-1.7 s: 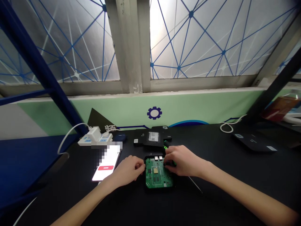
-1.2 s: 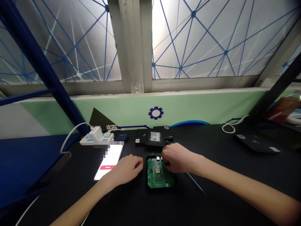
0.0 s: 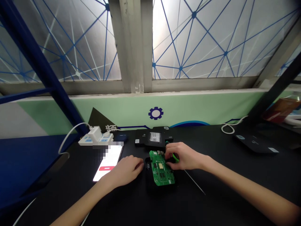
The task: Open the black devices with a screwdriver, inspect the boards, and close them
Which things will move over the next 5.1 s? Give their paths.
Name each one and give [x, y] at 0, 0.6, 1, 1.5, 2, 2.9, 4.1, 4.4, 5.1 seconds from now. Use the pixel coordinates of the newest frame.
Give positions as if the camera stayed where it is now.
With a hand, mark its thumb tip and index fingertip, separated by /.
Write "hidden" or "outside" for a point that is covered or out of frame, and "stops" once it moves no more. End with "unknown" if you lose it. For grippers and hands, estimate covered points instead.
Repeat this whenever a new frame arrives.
green circuit board: [161, 169] [178, 147] [179, 148] [166, 165] [160, 172] [160, 174] [161, 174] [161, 174] hidden
black device cover with white label: [155, 139] [155, 139] [155, 139] [155, 139] [155, 139] [155, 139] [155, 139] [160, 142] [162, 172]
black device case shell: [157, 182] [157, 182] [157, 182] [157, 182] [157, 182] [157, 182] [157, 182] [157, 182] [164, 184]
left hand: [145, 163]/[140, 174] [146, 169]/[143, 176] stops
right hand: [171, 164]/[169, 163] [177, 150]/[177, 149] [176, 153]/[177, 151] [170, 164]/[171, 164] [170, 169]/[168, 167] [170, 168]/[168, 168] [156, 149]/[152, 131] [162, 154]/[159, 136] [170, 196]/[163, 166]

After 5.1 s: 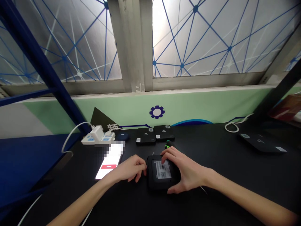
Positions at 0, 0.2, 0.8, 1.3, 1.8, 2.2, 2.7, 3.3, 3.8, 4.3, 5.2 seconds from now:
left hand: [147, 168]/[144, 176] [146, 169]/[144, 177] [147, 168]/[144, 177] [151, 164]/[143, 176] [153, 171]/[142, 175] [153, 171]/[142, 175] [153, 171]/[142, 175] [154, 182]/[151, 156] [154, 183]/[151, 154] [153, 184]/[151, 154] [152, 196]/[150, 156]
right hand: [171, 195]/[164, 166] [169, 196]/[163, 167] [168, 197]/[163, 167] [169, 195]/[163, 166] [169, 193]/[169, 171] [171, 194]/[171, 172] [171, 194]/[170, 173] [170, 194]/[162, 165] [169, 194]/[160, 157] [169, 198]/[162, 167] [170, 195]/[164, 165]

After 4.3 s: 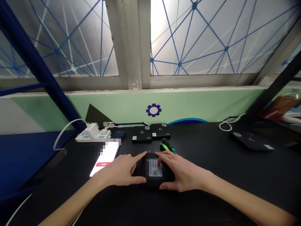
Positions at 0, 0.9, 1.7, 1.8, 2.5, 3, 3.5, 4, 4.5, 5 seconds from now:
left hand: [147, 181]/[146, 152] [146, 192]/[146, 154] [147, 191]/[145, 152] [147, 191]/[145, 153] [143, 192]/[145, 154] [145, 193]/[145, 153] [144, 193]/[145, 154] [148, 188]/[144, 151] [149, 185]/[144, 150] [149, 181]/[144, 150]
right hand: [162, 194]/[157, 164] [163, 191]/[158, 162] [161, 193]/[155, 156] [162, 193]/[155, 157] [170, 191]/[155, 159] [172, 192]/[154, 162] [172, 191]/[155, 162] [165, 189]/[155, 155] [163, 191]/[155, 157] [162, 187]/[154, 157]

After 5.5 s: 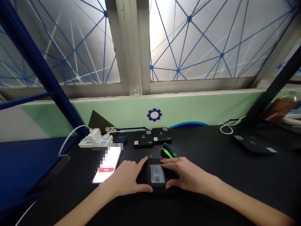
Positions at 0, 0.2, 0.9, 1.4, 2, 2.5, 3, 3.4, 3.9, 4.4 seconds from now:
black device cover with white label: [158, 174] [158, 173] [159, 173] [158, 174] [159, 174] [158, 174] [158, 174] [158, 172] [159, 164] [158, 164]
black device case shell: [159, 188] [159, 187] [160, 189] [160, 190] [160, 190] [159, 190] [159, 190] [159, 189] [160, 177] [159, 178]
lime green and black screwdriver: [168, 154] [168, 154] [168, 154] [175, 161] [184, 136] [180, 147] [177, 150] [178, 149] stops
left hand: [153, 189]/[147, 156] [153, 189]/[147, 156] [152, 188]/[148, 156] [152, 189]/[147, 157] [152, 190]/[148, 159] [151, 190]/[147, 158] [151, 190]/[147, 158] [151, 188]/[147, 157] [152, 176]/[147, 152] [151, 176]/[154, 162]
right hand: [165, 191]/[159, 167] [165, 189]/[159, 171] [181, 154]/[180, 157] [173, 163]/[183, 165] [185, 135]/[183, 136] [174, 144]/[172, 147] [172, 147]/[170, 151] [172, 146]/[171, 150] [178, 139]/[178, 147] [176, 140]/[176, 147]

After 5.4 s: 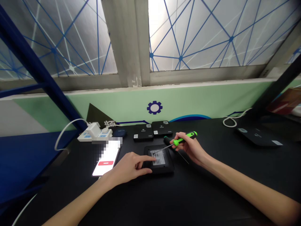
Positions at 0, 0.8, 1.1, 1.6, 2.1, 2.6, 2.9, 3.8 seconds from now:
lime green and black screwdriver: [180, 141] [176, 142] [177, 142] [182, 140] [182, 141] [183, 140] [184, 140] [191, 135]
left hand: [152, 171]/[155, 159] [148, 159]/[148, 149] [148, 158]/[149, 149] [148, 162]/[150, 149] [148, 162]/[149, 150] [151, 170]/[157, 158] [151, 172]/[158, 159] [151, 170]/[155, 158]
right hand: [176, 133]/[177, 140] [174, 133]/[172, 140] [174, 133]/[173, 139] [178, 133]/[179, 140] [178, 133]/[180, 140] [179, 132]/[181, 139] [179, 132]/[180, 139] [185, 128]/[186, 136]

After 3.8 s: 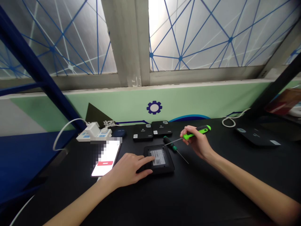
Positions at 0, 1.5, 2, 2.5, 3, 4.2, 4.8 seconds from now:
black device cover with white label: [159, 158] [158, 158] [158, 157] [158, 157] [158, 157] [155, 163] [156, 162]
black device case shell: [159, 171] [159, 171] [159, 170] [159, 170] [159, 170] [156, 177] [156, 177]
lime green and black screwdriver: [191, 135] [185, 142] [189, 140] [189, 142] [191, 143] [189, 139] [169, 134]
left hand: [151, 170]/[155, 158] [150, 167]/[148, 149] [150, 165]/[147, 147] [150, 164]/[147, 147] [150, 162]/[146, 146] [151, 166]/[152, 149] [153, 176]/[151, 147]
right hand: [185, 127]/[186, 135] [178, 134]/[179, 143] [182, 132]/[185, 141] [182, 134]/[186, 144] [183, 135]/[186, 145] [179, 131]/[181, 142] [156, 135]/[165, 143]

